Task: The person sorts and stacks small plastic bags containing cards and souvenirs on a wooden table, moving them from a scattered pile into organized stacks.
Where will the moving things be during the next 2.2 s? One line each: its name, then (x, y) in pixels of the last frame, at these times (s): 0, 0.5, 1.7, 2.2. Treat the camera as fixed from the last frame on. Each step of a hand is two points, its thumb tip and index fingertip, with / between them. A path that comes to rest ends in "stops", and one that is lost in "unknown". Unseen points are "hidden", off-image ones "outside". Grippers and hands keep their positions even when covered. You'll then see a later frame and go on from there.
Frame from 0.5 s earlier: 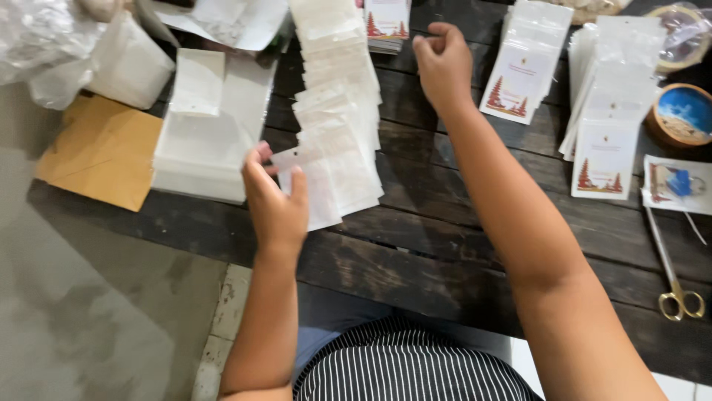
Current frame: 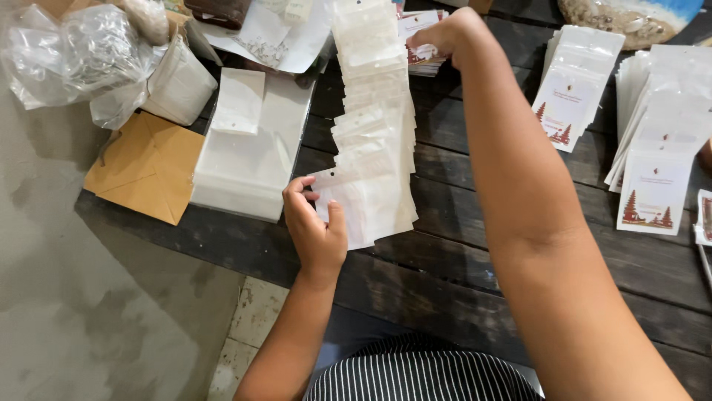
right hand: (404, 46)/(444, 46) (403, 52)/(420, 45) (406, 50)/(426, 35) (405, 54)/(417, 41)

